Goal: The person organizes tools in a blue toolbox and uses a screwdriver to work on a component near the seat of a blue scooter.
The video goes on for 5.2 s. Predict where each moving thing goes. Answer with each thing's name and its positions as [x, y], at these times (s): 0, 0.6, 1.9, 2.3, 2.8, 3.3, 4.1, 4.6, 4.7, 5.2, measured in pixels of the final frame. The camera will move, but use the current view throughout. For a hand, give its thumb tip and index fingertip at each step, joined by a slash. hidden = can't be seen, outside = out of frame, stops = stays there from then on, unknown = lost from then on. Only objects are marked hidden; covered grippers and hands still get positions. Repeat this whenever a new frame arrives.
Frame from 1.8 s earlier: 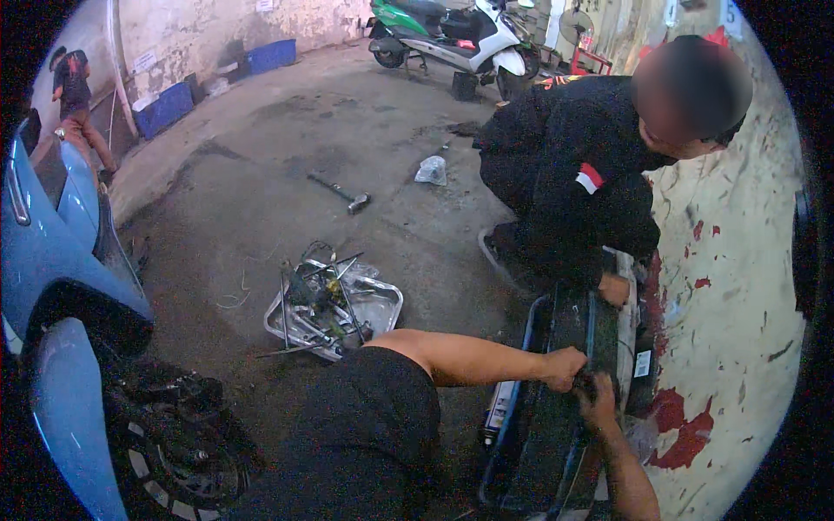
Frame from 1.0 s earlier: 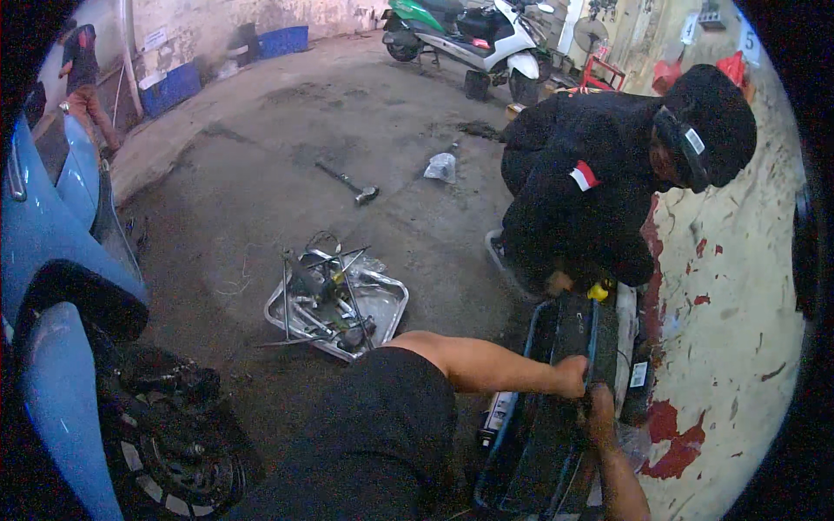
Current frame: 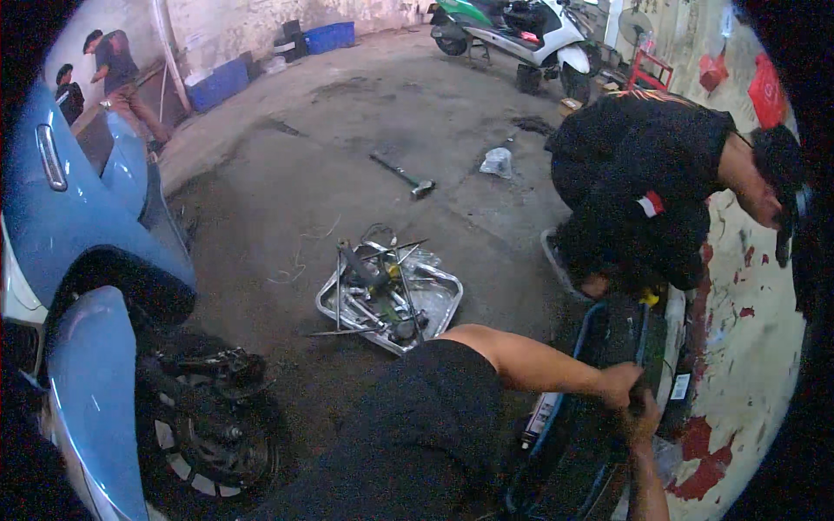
blue toolbox lid: [593, 423] [593, 423] [593, 423] [593, 423] [593, 423] [606, 416] [571, 394] [570, 407] [568, 407] [563, 413]
green-handled screwdriver: hidden hidden hidden [619, 479] [619, 474] [633, 452] [637, 445] stops
small metal part with looped end: hidden hidden hidden hidden [647, 364] [641, 362] [597, 288] [605, 301] [602, 301] [610, 300]
left hand: [631, 407]/[648, 382] [629, 402]/[631, 384] [640, 420]/[635, 408] [636, 425]/[638, 410] [651, 361]/[642, 374] [641, 368]/[631, 358] [614, 295]/[601, 309] [610, 316]/[604, 311] stops
right hand: [630, 411]/[647, 394] [644, 420]/[653, 406] [646, 416]/[658, 399] [645, 422]/[656, 404] [641, 433]/[663, 412] [647, 411]/[664, 397] [564, 419]/[578, 395] [639, 420]/[655, 396] [617, 448]/[638, 412] [606, 450]/[630, 398]

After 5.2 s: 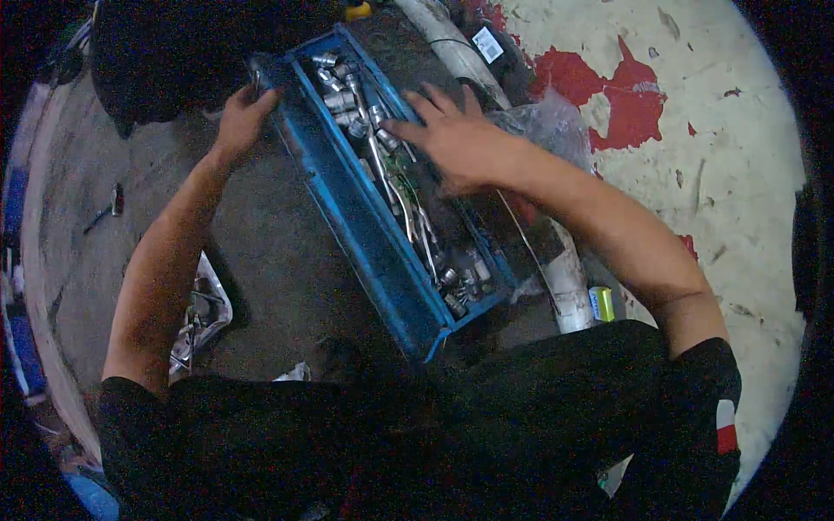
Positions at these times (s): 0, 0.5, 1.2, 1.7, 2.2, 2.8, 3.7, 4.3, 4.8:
blue toolbox lid: [349, 211] [341, 218] [343, 221] [344, 223] [344, 219] [348, 206] [332, 201] [345, 202] [348, 199]
locking pliers: [407, 195] [407, 195] [407, 195] [407, 195] [407, 195] [391, 187] [392, 184] [372, 127] [355, 127]
right hand: [437, 190]/[384, 123] [449, 252]/[452, 237] [448, 259]/[447, 245] [473, 271]/[475, 261] [406, 177]/[403, 146] [400, 199]/[402, 150] [379, 127]/[397, 112] [354, 77]/[367, 69] [415, 182]/[435, 147]

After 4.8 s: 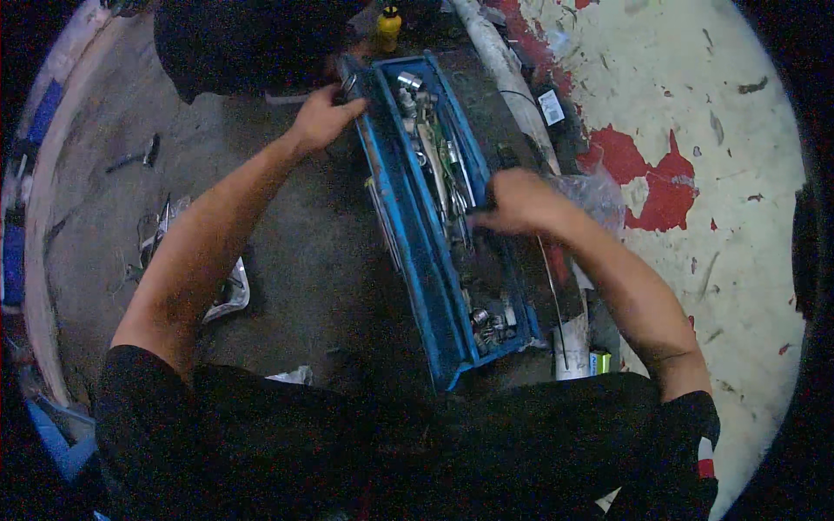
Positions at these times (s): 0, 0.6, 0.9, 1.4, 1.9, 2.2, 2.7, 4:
blue toolbox lid: [409, 221] [412, 225] [395, 227] [393, 236] [372, 234] [379, 240] [391, 242] [373, 239]
small metal part with looped end: [349, 86] [354, 85] [332, 84] [343, 86] hidden hidden hidden hidden
left hand: [366, 102]/[355, 94] [363, 100]/[354, 97] [357, 98]/[350, 94] [355, 97]/[350, 98] [339, 90]/[336, 90] [343, 88]/[341, 89] [348, 90]/[346, 92] [342, 84]/[340, 84]
right hand: [477, 223]/[500, 197] [474, 202]/[495, 164] [457, 200]/[468, 164] [482, 215]/[476, 182] [518, 307]/[515, 299] [511, 298]/[506, 289] [510, 306]/[507, 299] [507, 315]/[503, 306]

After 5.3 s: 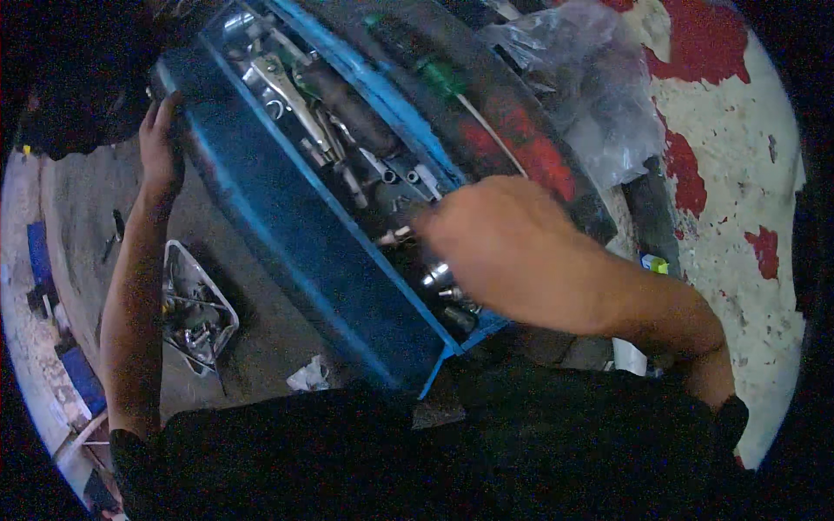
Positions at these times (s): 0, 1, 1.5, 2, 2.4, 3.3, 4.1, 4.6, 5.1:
blue toolbox lid: [293, 234] [312, 195] [307, 188] [306, 202] [308, 206] [325, 182] [308, 200] [289, 194] [285, 196]
locking pliers: [293, 104] [293, 104] [293, 104] [289, 91] [286, 87] [336, 90] [458, 259] [367, 241] [367, 241]
left hand: [172, 96]/[182, 88] [190, 90]/[200, 83] [194, 91]/[203, 85] [189, 94]/[198, 90] [186, 93]/[194, 90] [206, 85]/[203, 77] [190, 91]/[200, 89] stops
right hand: [450, 245]/[456, 241] [332, 152]/[362, 136] [353, 121]/[365, 75] [336, 134]/[345, 74] [332, 106]/[336, 98] [344, 145]/[368, 114] [460, 269]/[498, 260] [326, 86]/[325, 84] [305, 104]/[278, 55]

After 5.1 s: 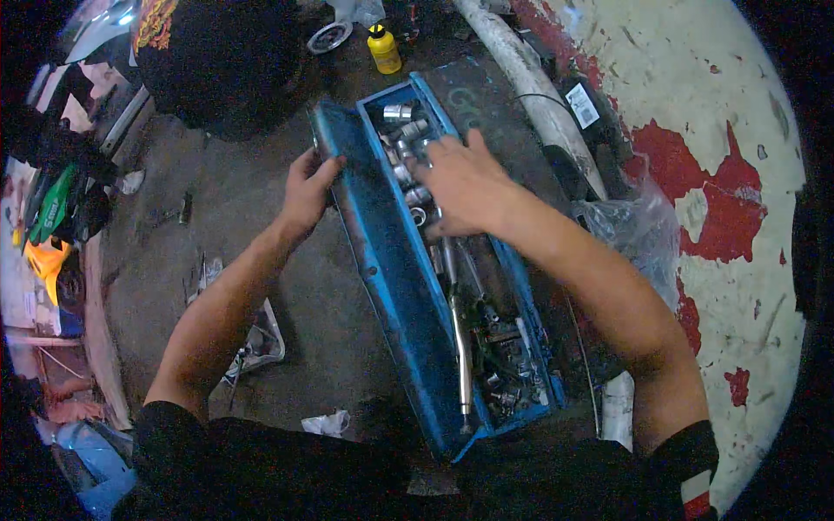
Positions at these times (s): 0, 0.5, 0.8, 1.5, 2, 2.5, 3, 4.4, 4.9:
blue toolbox lid: [388, 280] [381, 282] [368, 292] [375, 279] [403, 272] [408, 265] [415, 266] [414, 263] [425, 267]
small metal part with looped end: [315, 150] [311, 152] [302, 151] [306, 156] [324, 159] [327, 158] [334, 154] [335, 154] [339, 148]
right hand: [433, 218]/[424, 167] [424, 195]/[411, 173] [423, 178]/[421, 155] [434, 176]/[441, 165] [417, 176]/[423, 166] [421, 153]/[430, 143] [418, 127]/[419, 100] [411, 125]/[416, 117] [415, 119]/[418, 115]

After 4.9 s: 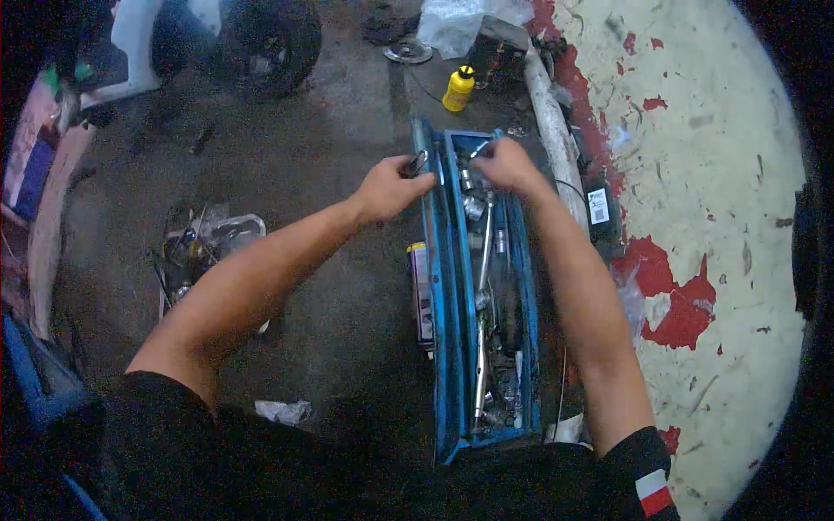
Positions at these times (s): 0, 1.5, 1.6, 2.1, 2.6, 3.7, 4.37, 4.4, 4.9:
blue toolbox lid: [447, 289] [447, 294] [446, 297] [448, 297] [462, 307] [489, 301] stops
green-handled screwdriver: [558, 304] [558, 304] [558, 304] [558, 304] [558, 304] [567, 328] [566, 320] stops
small metal part with looped end: [417, 162] [419, 180] [418, 180] [421, 180] [450, 189] [536, 277] [529, 261] stops
locking pliers: [485, 354] [507, 332] [502, 337] [490, 351] [492, 353] hidden hidden hidden hidden
left hand: [431, 177]/[419, 173] [434, 205]/[414, 205] [433, 205]/[413, 205] [434, 204]/[418, 202] [461, 213]/[447, 203] [529, 294]/[522, 266] [526, 269]/[519, 252] [528, 267]/[519, 251] [532, 254]/[519, 247]
right hand: [480, 166]/[481, 163] [517, 352]/[538, 347] [516, 359]/[531, 356] [500, 354]/[518, 347] [507, 368]/[515, 359] [546, 288]/[550, 267] [552, 280]/[560, 274] [553, 278]/[560, 273] [558, 264]/[558, 264]

